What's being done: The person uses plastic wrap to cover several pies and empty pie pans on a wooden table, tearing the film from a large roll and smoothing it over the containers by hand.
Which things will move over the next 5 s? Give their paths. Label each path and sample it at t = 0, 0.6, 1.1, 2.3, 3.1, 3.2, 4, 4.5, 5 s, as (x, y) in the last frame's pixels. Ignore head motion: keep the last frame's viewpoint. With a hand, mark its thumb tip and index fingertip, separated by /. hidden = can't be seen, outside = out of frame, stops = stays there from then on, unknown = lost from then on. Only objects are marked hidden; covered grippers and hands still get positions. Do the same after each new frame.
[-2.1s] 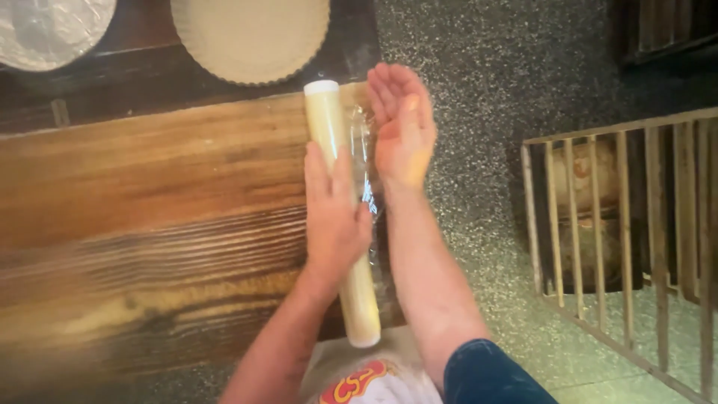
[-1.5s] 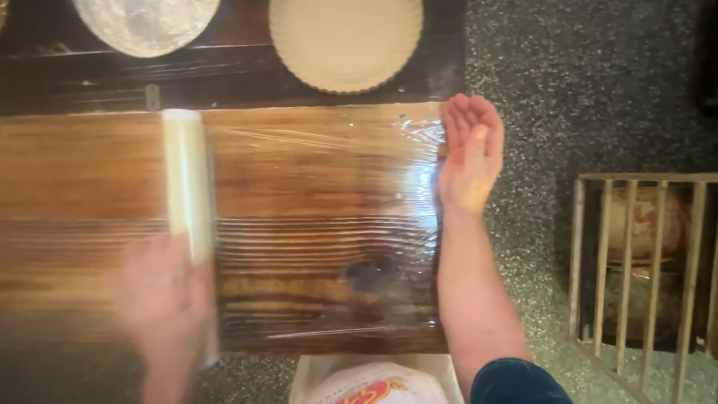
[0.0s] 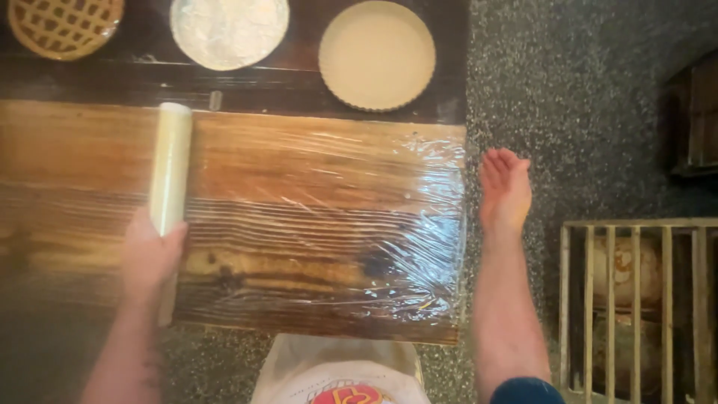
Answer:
roll of plastic wrap: (167, 211) (149, 223) (120, 201) stops
lattice pie: hidden outside outside outside outside outside outside outside (3, 126)
foil-lined pie pan: hidden hidden hidden outside (290, 210) (288, 220) stops
left hand: (181, 224)/(160, 217) (138, 263)/(132, 219) outside outside (218, 264)/(234, 246) (187, 257)/(198, 230) outside outside outside
right hand: (521, 166)/(497, 152) (413, 205)/(435, 180) outside (29, 138)/(36, 133) (350, 213)/(353, 172) (336, 199)/(340, 156) outside outside/(31, 99) outside

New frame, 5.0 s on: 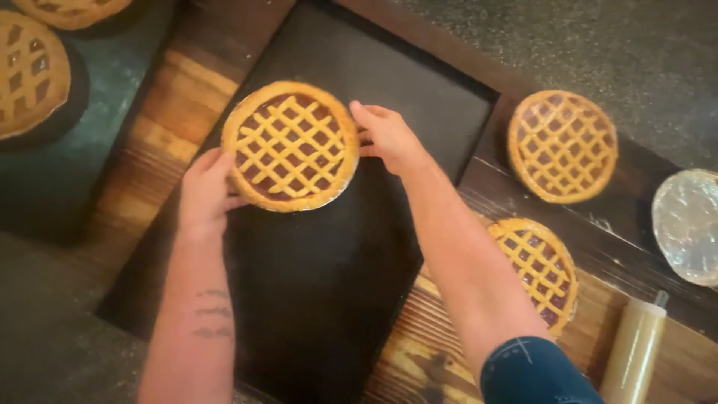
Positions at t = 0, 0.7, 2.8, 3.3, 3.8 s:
lattice pie: (291, 146) outside outside stops
large black baking tray: (297, 219) (297, 219) (451, 270) outside outside
left hand: (236, 157)/(231, 152) outside unknown
right hand: (353, 108)/(353, 120) outside (389, 342)/(370, 302) outside/(451, 374) outside

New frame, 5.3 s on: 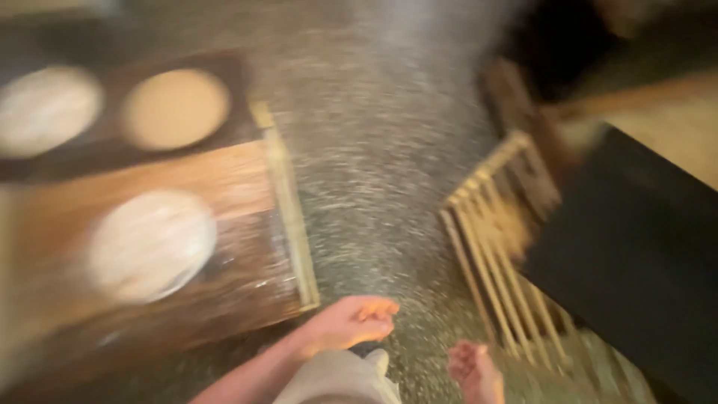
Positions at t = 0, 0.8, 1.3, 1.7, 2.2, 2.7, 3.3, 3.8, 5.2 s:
foil-lined pie pan: (153, 246) (427, 238) (436, 245) (390, 137) (313, 79) (315, 85) stops
fluted brown paper pie pan: (175, 109) (175, 109) (175, 109) (175, 109) (175, 109) (424, 101) (446, 112) (448, 115) (427, 257)
left hand: (386, 323)/(396, 307) (396, 287)/(402, 243) (408, 295)/(404, 249) (298, 270)/(288, 246) (217, 315)/(210, 292) (240, 316)/(236, 294) (263, 335)/(261, 315) (269, 333)/(267, 311) (389, 262)/(375, 230)
right hand: (484, 344)/(463, 339) (443, 225)/(447, 202) (468, 244)/(464, 242) (413, 192)/(422, 158) (320, 114)/(326, 97) (416, 140)/(422, 141) (473, 118)/(491, 106) (472, 118)/(495, 100) (462, 268)/(478, 240)

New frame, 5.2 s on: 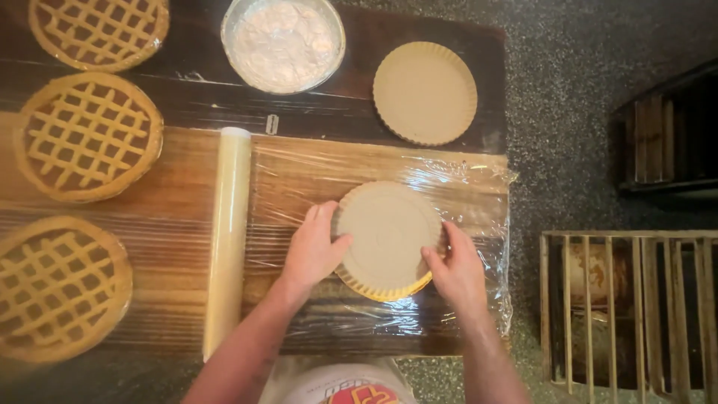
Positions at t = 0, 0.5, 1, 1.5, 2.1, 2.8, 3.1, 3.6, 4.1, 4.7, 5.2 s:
roll of plastic wrap: (227, 242) (224, 229) (183, 244) (171, 238) (154, 234) (139, 230) (139, 226) (149, 232) (162, 237) (155, 225) (158, 221)
razor blade: (271, 125) (271, 125) (263, 125) (263, 148) (228, 156) (234, 147) (233, 215) (238, 139) (241, 132) stops
left hand: (348, 242)/(337, 208) (285, 226)/(281, 192) (205, 231)/(203, 190) (198, 231)/(191, 178) (174, 227)/(170, 172) (160, 227)/(165, 173) (157, 225)/(162, 173) (160, 224)/(170, 172) (176, 231)/(158, 173) (198, 198)/(212, 160) (214, 189)/(229, 151)
right hand: (423, 253)/(444, 224) (390, 237)/(397, 227) (269, 136)/(276, 113) (267, 153)/(269, 147) (234, 162)/(241, 160) (230, 148)/(243, 152) (225, 222)/(239, 230) (230, 145)/(247, 147) (250, 148)/(243, 146) (244, 165)/(249, 147) (219, 296)/(227, 300)

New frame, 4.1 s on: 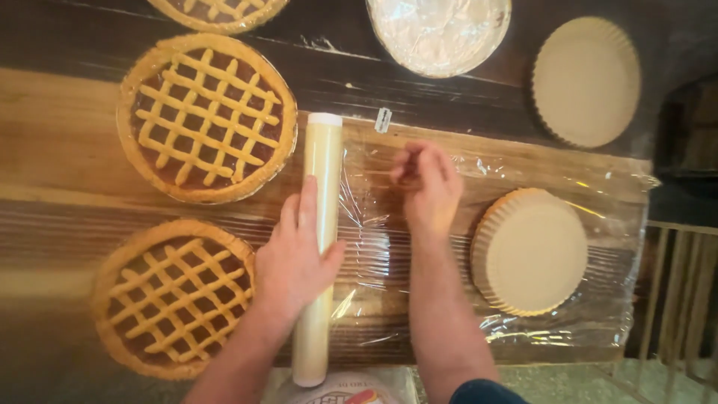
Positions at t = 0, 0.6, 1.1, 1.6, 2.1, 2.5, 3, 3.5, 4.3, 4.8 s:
roll of plastic wrap: (317, 249) (322, 239) (334, 247) stops
sheet of clear plastic film: (499, 247) (515, 248) (513, 245) (515, 246) (533, 251) (512, 247) (491, 244) (504, 244) (473, 243) (477, 252)
left hand: (339, 245)/(315, 175) (365, 208)/(385, 165) (363, 191)/(381, 147) (402, 269)/(433, 236) (532, 166)/(530, 164) (540, 179)/(534, 169) (645, 193)/(650, 173) (642, 184)/(669, 199) (542, 259)/(561, 240) (560, 202)/(570, 195)
right hand: (424, 150)/(412, 146) (416, 170)/(419, 147) (438, 340)/(441, 343) (428, 337)/(427, 346) (558, 377)/(559, 378) (543, 351)/(538, 333) (640, 347)/(637, 344) (638, 392)/(627, 378) (600, 211)/(597, 205) (558, 244)/(563, 224)

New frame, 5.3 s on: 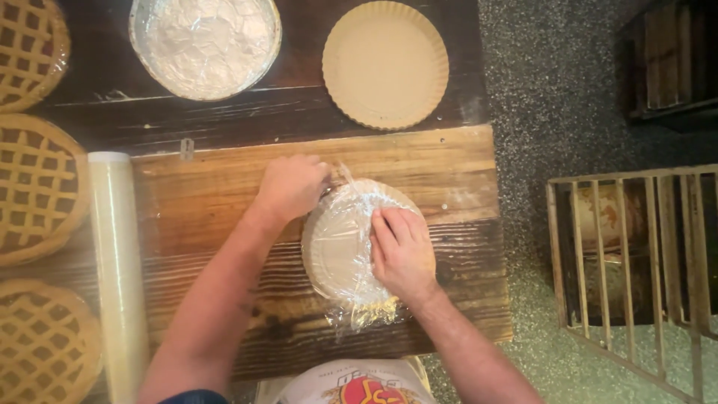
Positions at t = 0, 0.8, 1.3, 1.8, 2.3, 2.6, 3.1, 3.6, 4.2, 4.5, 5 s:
sheet of clear plastic film: (362, 249) (364, 252) (362, 259) (364, 257) (361, 250) (362, 250) (361, 247) (360, 247) (288, 299) outside outside
lattice pie: hidden hidden hidden hidden hidden hidden hidden hidden (288, 299) outside outside
left hand: (325, 187)/(322, 179) (351, 218)/(352, 205) (391, 248)/(379, 198) (384, 307)/(380, 231) (353, 295)/(368, 263) (365, 336)/(361, 313) (362, 264)/(351, 260) (352, 237)/(321, 200) (231, 250)/(256, 230) outside outside
right hand: (371, 234)/(372, 213) (364, 207)/(372, 177) (381, 298)/(373, 290) (422, 308)/(419, 309) (372, 248)/(365, 246) (377, 242)/(371, 233) (371, 271)/(375, 240) (364, 252)/(409, 212) (333, 218)/(285, 190) (231, 192)/(211, 166) (198, 224)/(196, 190)

